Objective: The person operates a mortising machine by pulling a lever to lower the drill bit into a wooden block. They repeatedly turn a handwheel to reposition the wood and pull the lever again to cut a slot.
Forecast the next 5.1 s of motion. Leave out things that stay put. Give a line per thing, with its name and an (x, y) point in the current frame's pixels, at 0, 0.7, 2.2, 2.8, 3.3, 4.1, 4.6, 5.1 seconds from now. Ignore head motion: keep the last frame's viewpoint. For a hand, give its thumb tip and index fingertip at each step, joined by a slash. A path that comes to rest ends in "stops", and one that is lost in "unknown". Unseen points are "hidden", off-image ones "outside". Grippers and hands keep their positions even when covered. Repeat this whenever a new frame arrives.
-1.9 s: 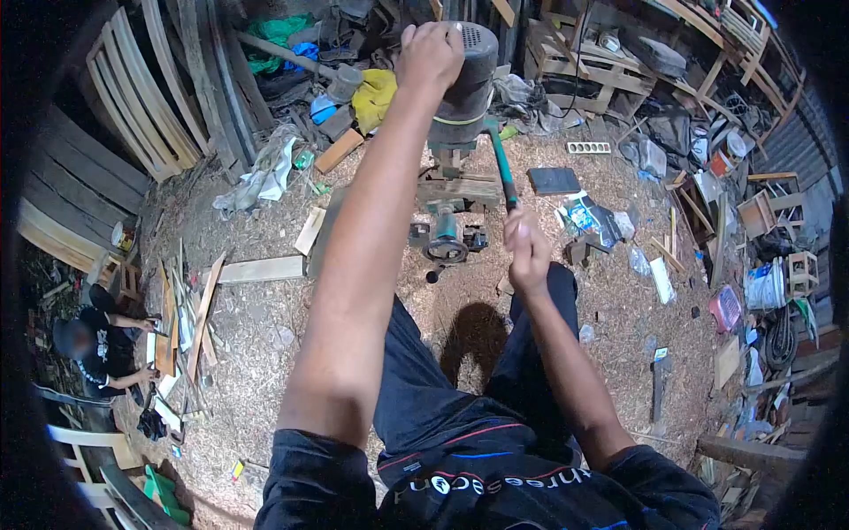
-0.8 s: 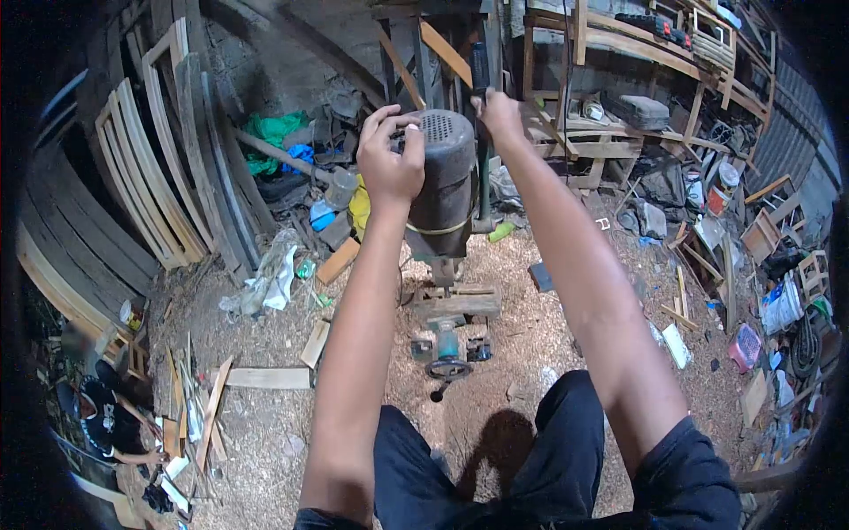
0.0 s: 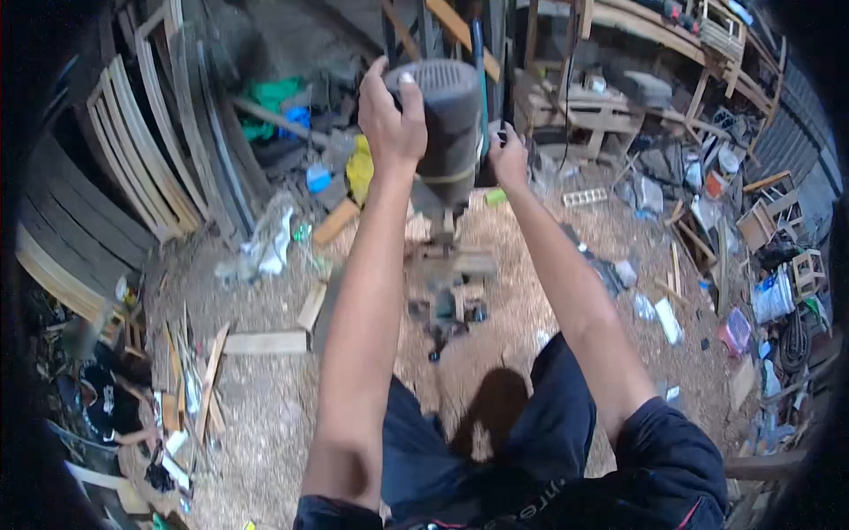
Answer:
green feed lever with black grip: (483, 93) (484, 137) (484, 137) (484, 87) (482, 88) (502, 148) (510, 180) (486, 266)
grey mortiser motor head: (443, 130) (435, 162) (435, 162) (447, 127) (445, 117) (448, 149) (451, 159) (449, 162)
left hand: (406, 78)/(383, 62) (439, 357)/(419, 323) (412, 306)/(400, 284) (429, 54)/(428, 53) (420, 59)/(428, 65) (427, 91)/(434, 92) (425, 99)/(431, 98) (423, 107)/(429, 111)
right hand: (493, 132)/(503, 126) (458, 363)/(469, 325) (470, 304)/(490, 267) (487, 56)/(501, 54) (456, 26)/(492, 38) (528, 56)/(505, 86) (542, 115)/(521, 132) (532, 275)/(509, 274)

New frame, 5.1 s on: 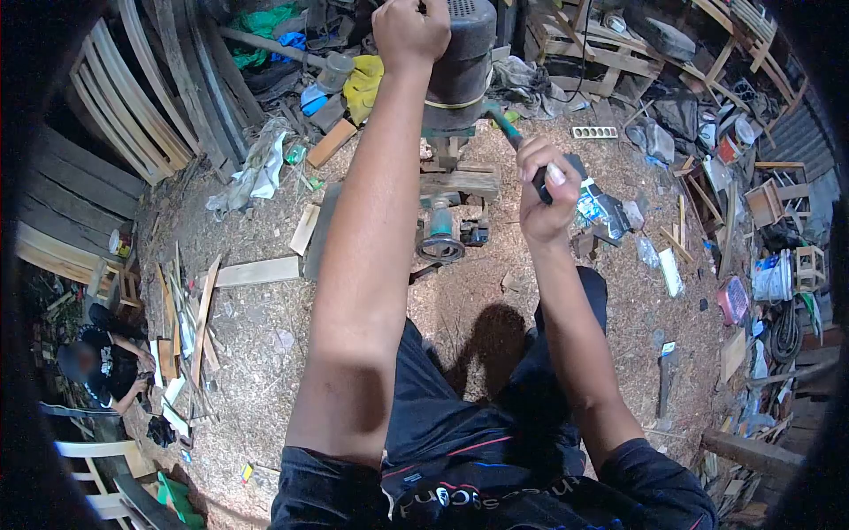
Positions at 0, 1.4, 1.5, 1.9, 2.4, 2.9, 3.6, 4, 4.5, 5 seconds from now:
green feed lever with black grip: (515, 138) outside (501, 17) (501, 17) (501, 17) (501, 17) (501, 17) outside (502, 8) (510, 21)
grey mortiser motor head: (459, 61) (457, 31) (455, 26) (443, 44) (443, 44) (443, 44) (443, 44) (462, 28) (461, 30) (464, 39)
left hand: outside/(439, 3) outside outside (419, 275)/(414, 262) (408, 280)/(405, 276) (397, 284)/(398, 276) (403, 144)/(392, 119) outside outside outside
right hand: (556, 177)/(527, 177) (502, 44)/(504, 45) (514, 90)/(514, 85) (448, 273)/(462, 235) (440, 287)/(457, 238) (436, 284)/(451, 238) (489, 145)/(508, 115) outside outside outside

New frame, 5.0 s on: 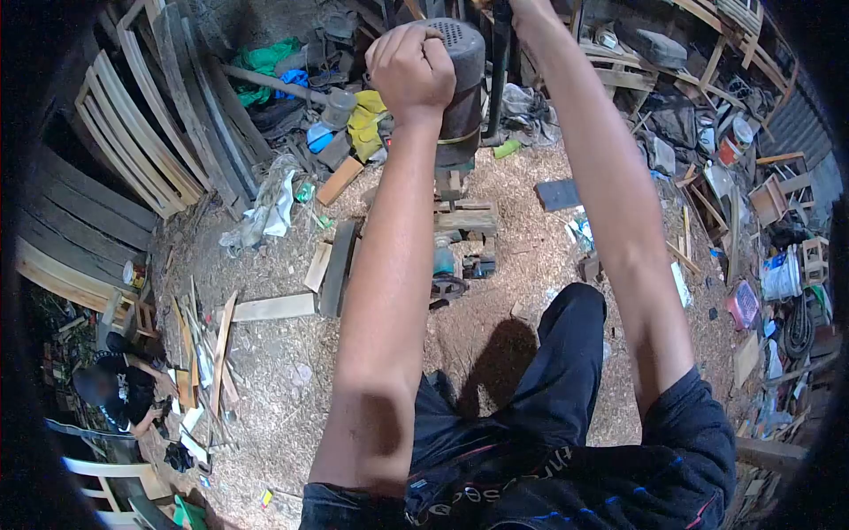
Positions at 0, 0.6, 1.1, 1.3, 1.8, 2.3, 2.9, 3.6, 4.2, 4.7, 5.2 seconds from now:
green feed lever with black grip: (499, 69) (514, 95) (530, 141) (517, 124) (492, 81) (487, 44) (489, 49) hidden hidden hidden (489, 44)
black crank handle with knob: (438, 303) (438, 303) (438, 303) (438, 303) (438, 303) (438, 303) (438, 303) (428, 309) (422, 311) (430, 313) (430, 313)
grey mortiser motor head: (456, 90) (458, 100) (459, 103) (458, 104) (455, 93) (455, 84) (440, 108) (440, 108) (440, 108) (440, 108) (453, 81)
left hand: (426, 39)/(438, 36) (428, 51)/(440, 47) (428, 57)/(441, 53) (429, 57)/(442, 54) (431, 33)/(435, 36) (422, 25)/(435, 25) (403, 206)/(380, 192) (433, 324)/(411, 308) (433, 336)/(411, 314) (402, 267)/(397, 252) (429, 29)/(426, 22)
right hand: outside (535, 6)/(510, 15) (545, 100)/(523, 129) (541, 68)/(512, 91) (493, 58)/(497, 58) (486, 69)/(493, 72) (491, 207)/(493, 192) (457, 308)/(462, 275) (456, 309)/(458, 272) (473, 262)/(479, 229) (488, 6)/(499, 5)

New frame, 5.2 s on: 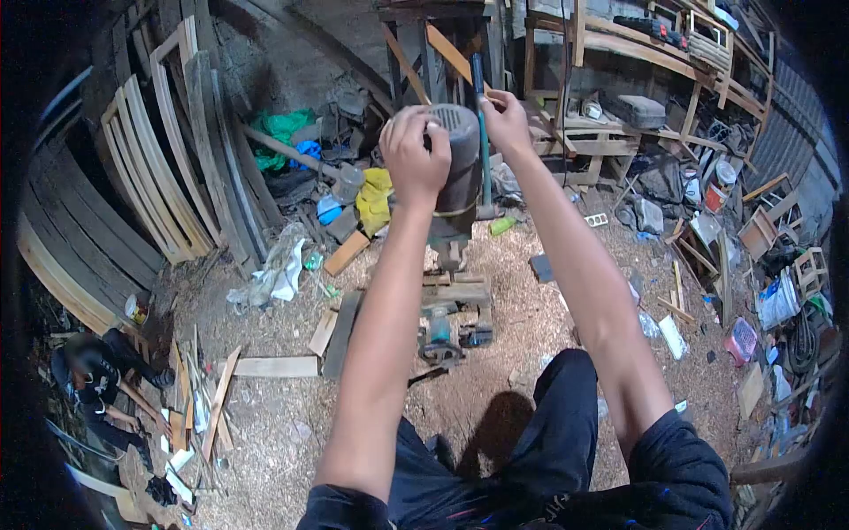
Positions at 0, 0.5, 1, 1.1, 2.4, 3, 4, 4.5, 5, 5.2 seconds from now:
green feed lever with black grip: (483, 132) (484, 140) (486, 172) (488, 183) (487, 252) (482, 204) (484, 128) (481, 123) (481, 179) (481, 179)
grey mortiser motor head: (452, 167) (455, 169) (454, 178) (456, 179) (456, 188) (455, 181) (451, 169) (451, 168) (440, 179) (440, 179)
left hand: (435, 126)/(432, 120) (429, 128)/(432, 122) (432, 142)/(436, 136) (432, 145)/(435, 138) (434, 156)/(436, 148) (435, 142)/(433, 141) (431, 128)/(433, 125) (430, 128)/(432, 123) (409, 250)/(393, 229) (411, 352)/(400, 345)
right hand: (481, 100)/(491, 97) (462, 44)/(474, 64) (506, 68)/(489, 94) (516, 93)/(496, 120) (521, 240)/(509, 255) (513, 104)/(494, 125) (474, 95)/(484, 104) (474, 98)/(479, 105) (493, 331)/(497, 326) (479, 362)/(483, 356)

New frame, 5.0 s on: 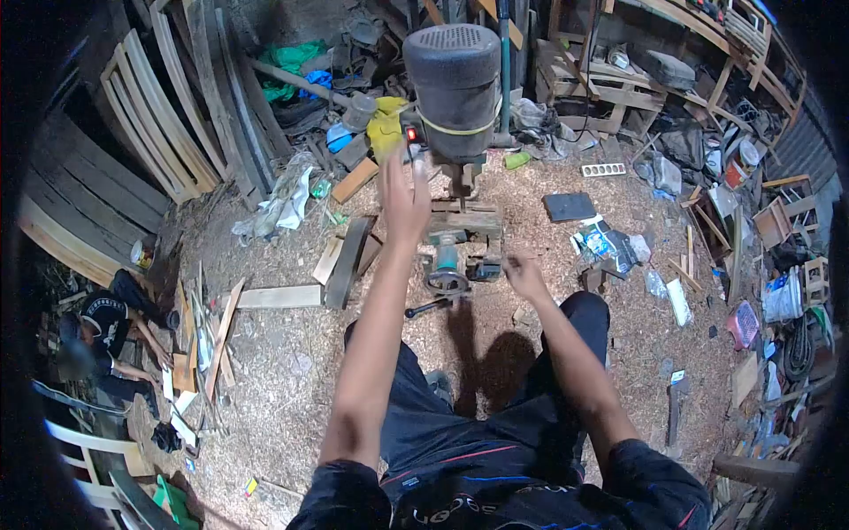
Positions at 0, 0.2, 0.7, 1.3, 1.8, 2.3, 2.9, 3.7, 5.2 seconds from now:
black crank handle with knob: (426, 307) (426, 307) (429, 306) (431, 305) (442, 305) (471, 309) (485, 308) (480, 304) (476, 297)
left hand: (419, 164)/(403, 143) (415, 279)/(405, 271) (420, 319)/(410, 308) (419, 313)/(416, 307) (446, 311)/(439, 302) (475, 313)/(473, 301) (491, 313)/(489, 303) (482, 311)/(482, 303) (461, 303)/(442, 269)
right hand: (502, 263)/(506, 259) (486, 294)/(490, 289) (482, 315)/(482, 305) (493, 315)/(496, 309) (489, 311)/(492, 304) (493, 313)/(496, 305) (504, 315)/(505, 308) (494, 305)/(496, 297) (484, 308)/(485, 276)

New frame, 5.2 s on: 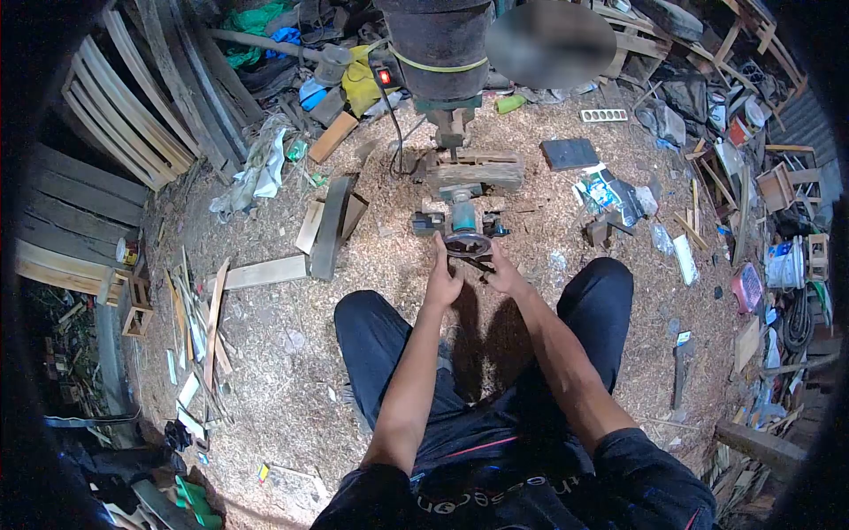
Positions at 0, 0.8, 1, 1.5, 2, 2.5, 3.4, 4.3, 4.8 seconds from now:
left hand: (458, 268)/(435, 231) (463, 276)/(443, 237) (464, 274)/(448, 237) (465, 284)/(450, 246) (467, 279)/(453, 241) (471, 283)/(454, 242) (448, 266)/(433, 239) (456, 280)/(444, 264) (443, 295)/(423, 276)
right hand: (484, 272)/(484, 236) (495, 309)/(508, 275) (488, 310)/(510, 277) (488, 315)/(508, 279) (495, 293)/(509, 279) (488, 300)/(499, 275) (482, 262)/(487, 267) (483, 288)/(484, 282) (484, 289)/(488, 275)

